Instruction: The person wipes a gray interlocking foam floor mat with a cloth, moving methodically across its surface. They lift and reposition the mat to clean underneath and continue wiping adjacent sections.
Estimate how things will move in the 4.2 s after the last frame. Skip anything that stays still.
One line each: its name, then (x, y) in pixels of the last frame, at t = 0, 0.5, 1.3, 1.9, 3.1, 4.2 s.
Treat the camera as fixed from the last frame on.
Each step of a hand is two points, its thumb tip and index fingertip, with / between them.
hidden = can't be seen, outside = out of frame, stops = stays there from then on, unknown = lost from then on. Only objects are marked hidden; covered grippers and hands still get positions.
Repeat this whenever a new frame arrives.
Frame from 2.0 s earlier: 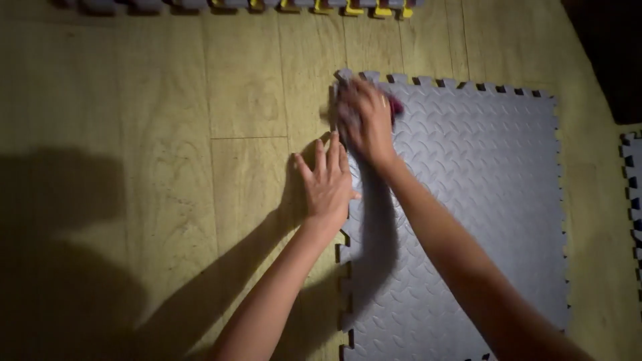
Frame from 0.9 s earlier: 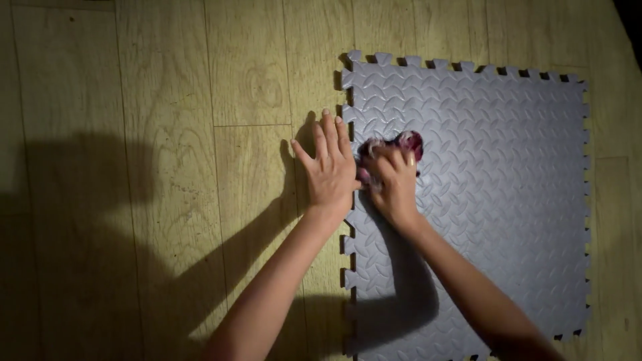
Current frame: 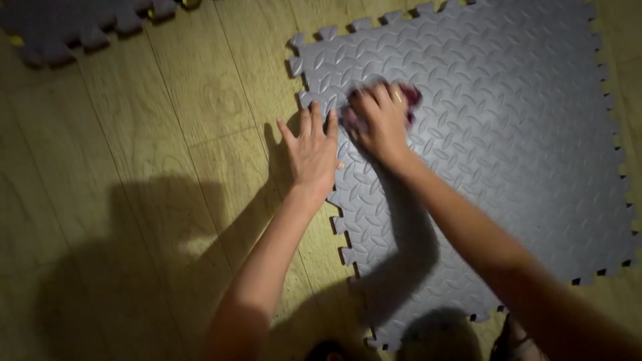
maroon patterned cloth: (381, 105) (374, 80) (346, 121) (342, 105) (369, 49) (418, 117)
left hand: (337, 165)/(331, 112) (389, 126)/(389, 73) (357, 115)/(353, 105) (358, 97)/(349, 87) (380, 57)/(381, 35) (420, 133)/(431, 114)
right hand: (350, 116)/(356, 102) (419, 165)/(419, 112) (435, 158)/(450, 120) (435, 158)/(452, 121) (435, 160)/(454, 124) (482, 145)/(495, 118)

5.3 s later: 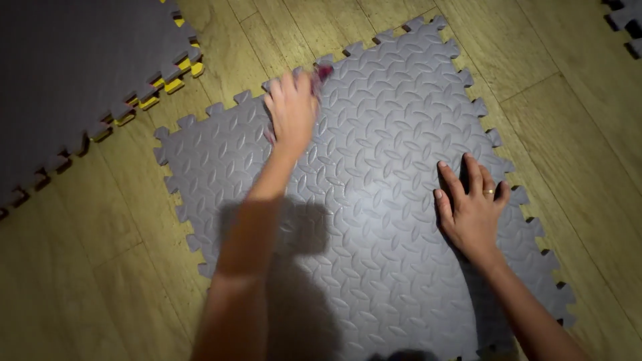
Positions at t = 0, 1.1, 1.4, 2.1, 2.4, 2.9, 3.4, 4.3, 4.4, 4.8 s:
maroon patterned cloth: (299, 95) (338, 85) (381, 201) (383, 172) (390, 93) (345, 115) (417, 37) (446, 88) (440, 123) (461, 85)
left hand: (311, 98)/(304, 75) (351, 84)/(347, 60) (394, 205)/(399, 191) (392, 184)/(397, 158) (397, 92)/(400, 74) (356, 130)/(362, 101) (436, 41)/(443, 21) (459, 94)/(470, 71) (449, 133)/(464, 108) (477, 89)/(486, 76)
right hand: (437, 194)/(442, 166) (447, 196)/(455, 174) (458, 195)/(472, 175) (461, 197)/(474, 176) (459, 196)/(473, 175) (460, 199)/(473, 179) (464, 198)/(476, 177) (485, 195)/(493, 181) stops

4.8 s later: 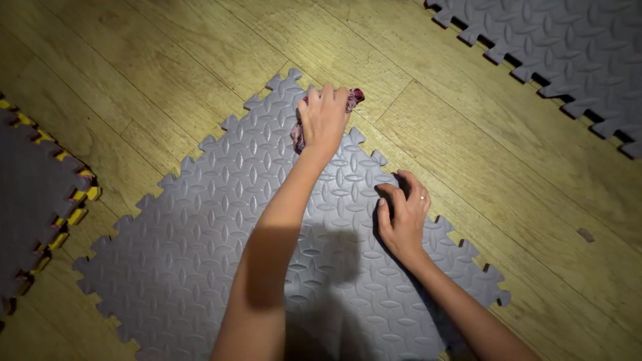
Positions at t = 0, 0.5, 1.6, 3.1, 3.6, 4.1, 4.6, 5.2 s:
maroon patterned cloth: (327, 112) (306, 198) (277, 89) (352, 210) (376, 197) (371, 187) (415, 282) (397, 204)
left hand: (343, 110)/(341, 97) (319, 195)/(314, 187) (294, 88)/(288, 70) (362, 201)/(360, 189) (387, 186)/(387, 178) (379, 188)/(380, 173) (423, 274)/(425, 265) (409, 201)/(408, 188)
right hand: (382, 202)/(382, 187) (380, 203)/(381, 188) (382, 205)/(381, 182) (434, 271)/(437, 253) (445, 277)/(443, 262) (447, 275)/(461, 258) (467, 271)/(461, 257) (469, 279)/(471, 261)

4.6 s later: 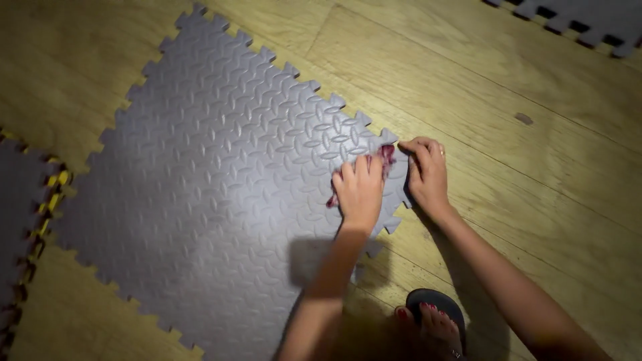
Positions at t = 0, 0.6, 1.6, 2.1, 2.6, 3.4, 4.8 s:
maroon patterned cloth: (363, 174) (342, 106) (378, 169) (389, 140) (432, 133) (410, 126) (261, 80)
left hand: (370, 166)/(370, 158) (354, 102)/(349, 87) (391, 161)/(392, 152) (403, 136)/(407, 126) (451, 126)/(456, 120) (436, 127)/(435, 116) (271, 75)/(265, 60)
right hand: (409, 156)/(403, 143) (411, 164)/(411, 146) (422, 171)/(435, 153) (425, 170)/(433, 157) (478, 168)/(488, 151) (379, 195)/(392, 172) (376, 189)/(373, 174)

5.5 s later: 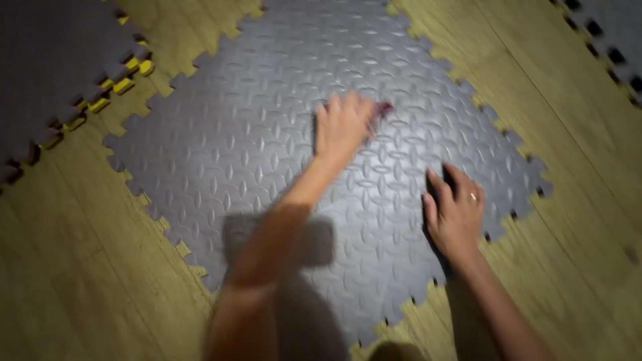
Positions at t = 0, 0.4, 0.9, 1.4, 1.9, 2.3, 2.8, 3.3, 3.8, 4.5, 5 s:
maroon patterned cloth: (353, 116) (317, 74) (337, 135) (336, 139) (292, 173) (274, 183) (265, 169) (234, 210) (180, 153) (158, 178) (185, 172)
gray interlocking foam mat: (326, 150) (326, 150) (317, 140) (362, 139) (316, 156) (296, 157) (290, 165) (289, 186) stops
left hand: (367, 114)/(365, 108) (327, 67)/(326, 48) (347, 139)/(351, 123) (355, 148)/(347, 125) (320, 176)/(310, 151) (300, 185)/(288, 166) (287, 174)/(285, 154) (246, 221)/(247, 193) (199, 155)/(179, 137) (168, 172)/(145, 160) (198, 174)/(181, 157)
right hand: (424, 195)/(431, 172) (425, 132)/(444, 113) (419, 55)/(440, 62) (511, 135)/(500, 131) (355, 277)/(332, 287) (332, 183)/(328, 158) (335, 192)/(343, 149) (346, 223)/(334, 187) (284, 220)/(287, 187) (286, 222)/(290, 189) (266, 258)/(285, 217)

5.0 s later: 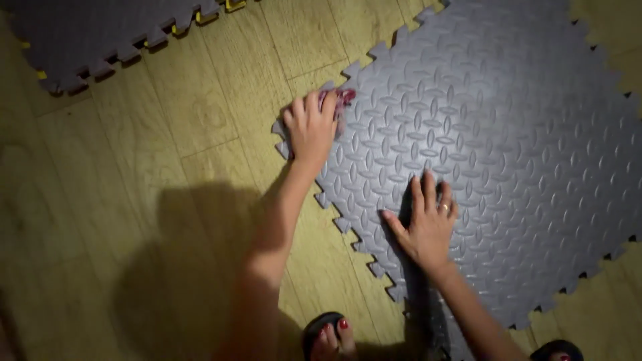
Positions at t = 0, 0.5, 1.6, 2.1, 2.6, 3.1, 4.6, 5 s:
maroon patterned cloth: (325, 110) (317, 122) (316, 63) (344, 49) (357, 110) (336, 25) (397, 54) (402, 38)
left hand: (333, 116)/(332, 94) (324, 125)/(322, 109) (333, 69)/(318, 48) (348, 44)/(349, 30) (360, 110)/(358, 102) (350, 19)/(338, 4) (402, 47)/(394, 49) (409, 27)/(407, 14)
right hand: (385, 215)/(416, 181) (332, 238)/(330, 205) (392, 192)/(406, 169) (419, 184)/(425, 167) (421, 181)/(427, 157) (423, 185)/(427, 154) (434, 180)/(436, 154) (481, 158)/(498, 134)

